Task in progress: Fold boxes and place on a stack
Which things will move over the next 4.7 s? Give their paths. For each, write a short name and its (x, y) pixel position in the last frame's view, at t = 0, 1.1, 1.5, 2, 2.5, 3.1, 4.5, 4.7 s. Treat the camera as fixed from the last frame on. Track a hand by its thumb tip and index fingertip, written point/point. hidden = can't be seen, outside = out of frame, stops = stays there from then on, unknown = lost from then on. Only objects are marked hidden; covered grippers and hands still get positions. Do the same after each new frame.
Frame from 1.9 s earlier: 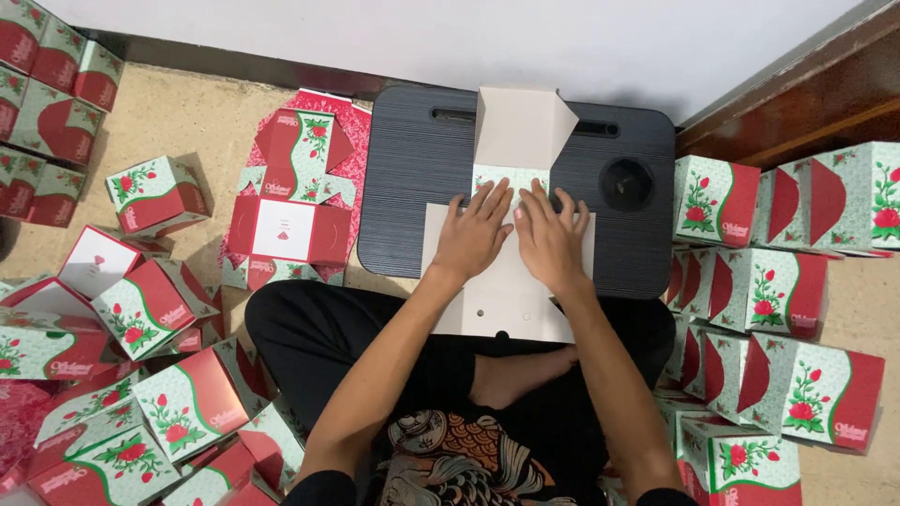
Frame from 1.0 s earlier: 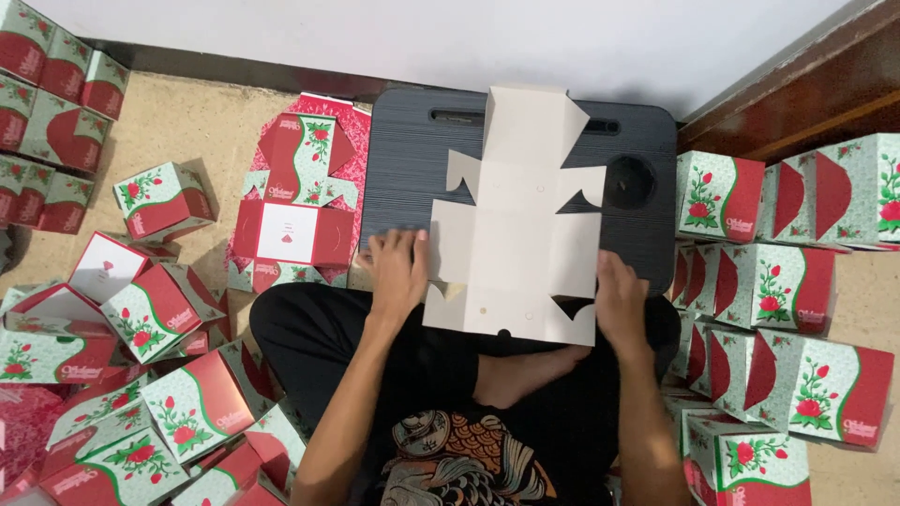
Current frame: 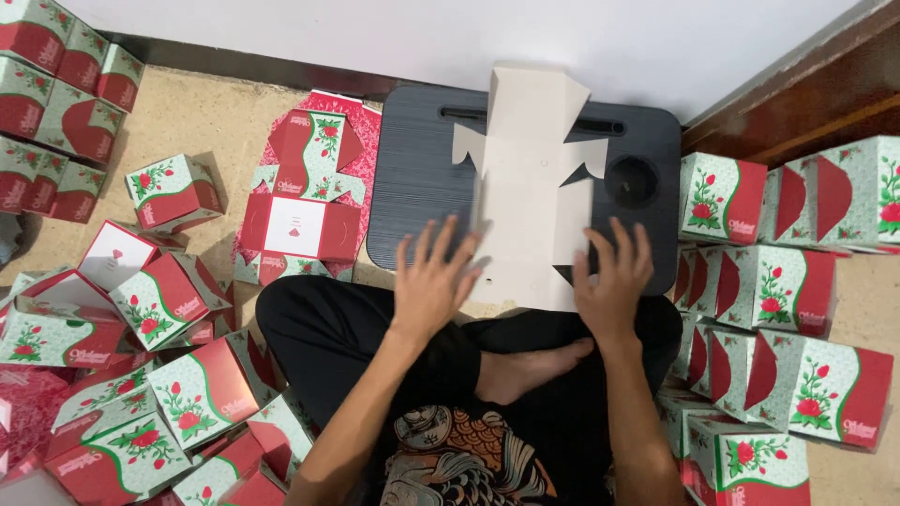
red and green rose-print cardboard box: (526, 194) (525, 196) (524, 185) (525, 182) (513, 191) (536, 212) (534, 192) (532, 195)
left hand: (483, 272)/(482, 235) (465, 296)/(467, 264) (463, 231)/(434, 228) (496, 252)/(479, 211) (463, 283)/(485, 279) (482, 261)/(485, 258) (491, 242)/(498, 234) (492, 242)/(500, 236)
right hand: (580, 253)/(585, 232) (563, 297)/(563, 282) (566, 252)/(593, 233) (532, 269)/(515, 264) (582, 247)/(571, 231) (497, 263)/(506, 244) (534, 240)/(519, 224) (528, 250)/(506, 227)

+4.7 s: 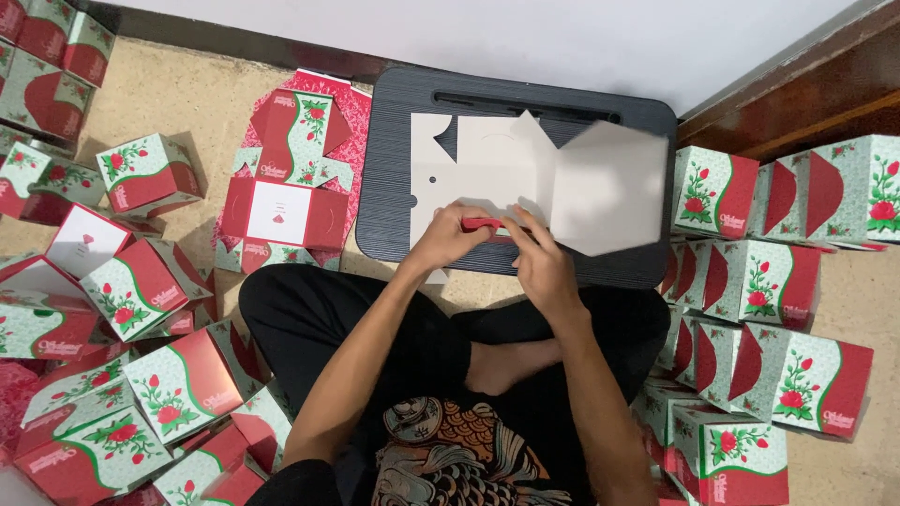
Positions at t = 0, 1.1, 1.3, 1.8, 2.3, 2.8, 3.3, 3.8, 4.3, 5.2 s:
red and green rose-print cardboard box: (534, 186) (533, 182) (536, 183) (539, 165) (499, 177) (501, 177) (481, 174) (479, 174) (483, 172) (478, 180)
left hand: (492, 233)/(501, 227) (440, 219)/(437, 217) (453, 219)/(454, 217) (457, 239)/(463, 213) (517, 320)/(537, 301) (511, 274)/(508, 260) (502, 231)/(494, 226) (502, 218)/(502, 221) (499, 224)/(506, 221) (489, 246)/(504, 236)
right hand: (530, 242)/(507, 218) (520, 233)/(501, 218) (516, 236)/(497, 216) (549, 236)/(531, 226) (555, 172)/(539, 158) (526, 292)/(545, 259) (545, 297)/(556, 266) (542, 229)/(537, 216) (538, 231)/(538, 218) (535, 226)/(541, 226)

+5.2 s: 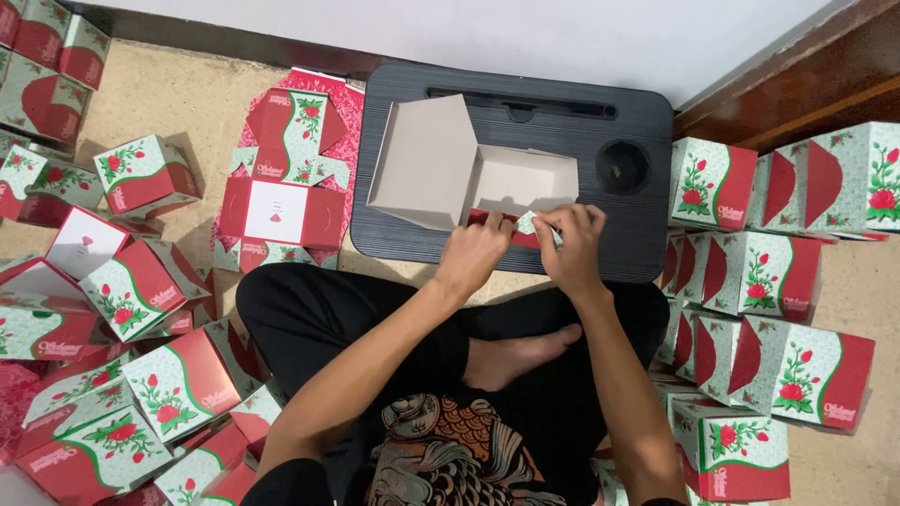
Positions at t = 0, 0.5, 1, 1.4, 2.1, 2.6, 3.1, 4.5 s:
red and green rose-print cardboard box: (475, 174) (468, 173) (466, 165) (476, 159) (486, 161) (480, 160) (519, 147) (525, 169)
left hand: (487, 241)/(502, 231) (516, 251)/(522, 243) (468, 246)/(471, 234) (488, 223)/(481, 209) (499, 223)/(501, 214) (491, 231)/(499, 225) (482, 222)/(484, 190) (472, 179)/(477, 158)
right hand: (533, 220)/(539, 220) (528, 229)/(521, 213) (525, 228)/(513, 223) (520, 232)/(508, 222) (520, 231)/(510, 217) (520, 230)/(508, 221) (490, 260)/(483, 226) (550, 191)/(570, 148)

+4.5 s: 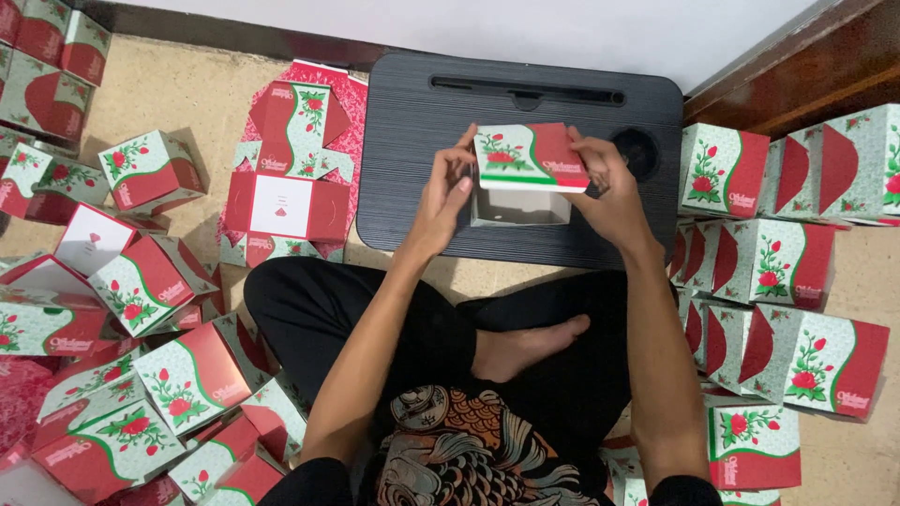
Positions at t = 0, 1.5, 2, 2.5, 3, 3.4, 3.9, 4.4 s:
red and green rose-print cardboard box: (527, 169) (524, 157) (523, 159) (487, 171) (16, 404) (198, 308) (563, 245) (751, 169)
left hand: (473, 180)/(478, 158) (488, 198)/(492, 187) (490, 204)/(489, 190) (443, 202)/(424, 169) (20, 465)/(6, 446) (239, 361)/(206, 359) (397, 305)/(396, 288) (345, 197)/(311, 185)
right hand: (553, 189)/(573, 145) (548, 202)/(560, 186) (555, 195)/(564, 181) (558, 223)/(538, 174) (545, 212)/(532, 204) (466, 290)/(449, 267) (610, 259)/(637, 245) (778, 201)/(775, 220)

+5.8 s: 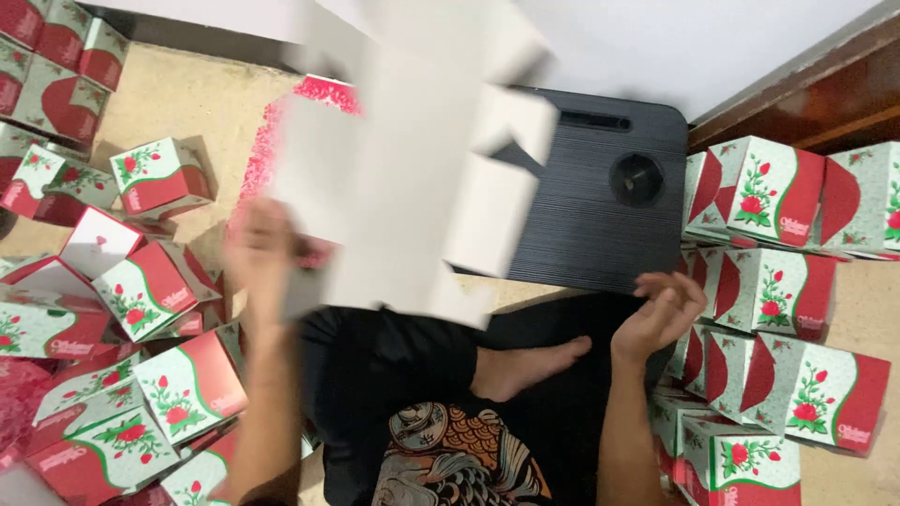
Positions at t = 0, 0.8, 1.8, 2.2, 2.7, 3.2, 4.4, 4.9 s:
red and green rose-print cardboard box blank: (408, 162) (528, 272) (526, 256) (515, 257) (512, 257) (503, 258) (513, 237) (518, 215)
left hand: (266, 209)/(272, 203) (500, 276)/(493, 249) (535, 224)/(529, 157) (520, 162)/(510, 132) (480, 151)/(453, 138) (508, 175)/(507, 164) (515, 233)/(487, 199) (505, 200)/(493, 163)
right hand: (675, 290)/(676, 277) (570, 238)/(593, 199) (535, 165)/(538, 134) (542, 166)/(538, 132) (562, 179)/(615, 133) (530, 179)/(543, 138) (564, 108)/(572, 109) (549, 202)/(529, 193)

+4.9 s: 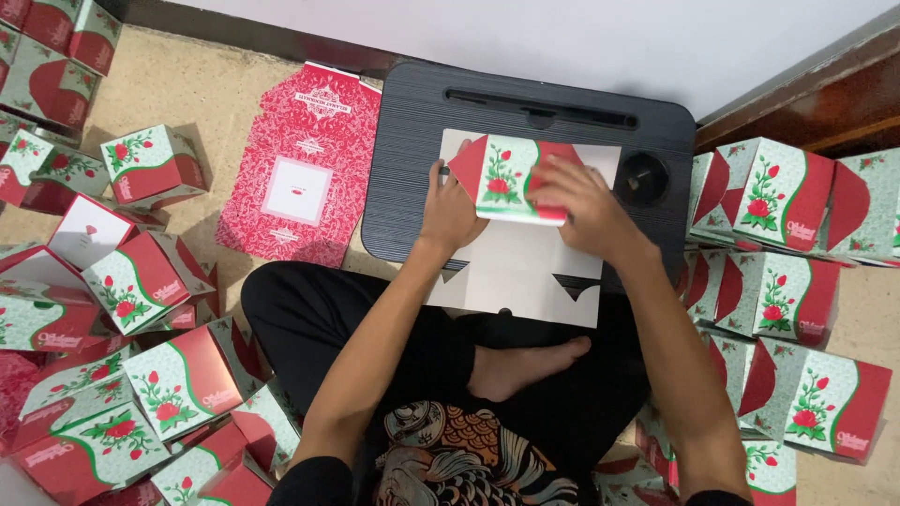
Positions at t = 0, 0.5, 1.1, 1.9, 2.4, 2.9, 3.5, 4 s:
red and green rose-print cardboard box blank: (520, 218) (515, 218) (518, 193) (521, 187) (521, 191) (518, 180) stops
left hand: (506, 201)/(494, 163) (446, 179)/(453, 157) (459, 174)/(444, 151) (520, 193)/(516, 171) (476, 190)/(454, 159) (491, 255)/(493, 223) (539, 221)/(533, 186) (470, 178)/(469, 151)
right hand: (551, 205)/(531, 195) (562, 215)/(527, 201) (588, 117)/(620, 74) (537, 170)/(535, 159) (585, 193)/(619, 167) (544, 247)/(536, 230) (560, 197)/(543, 175) (610, 191)/(602, 183)

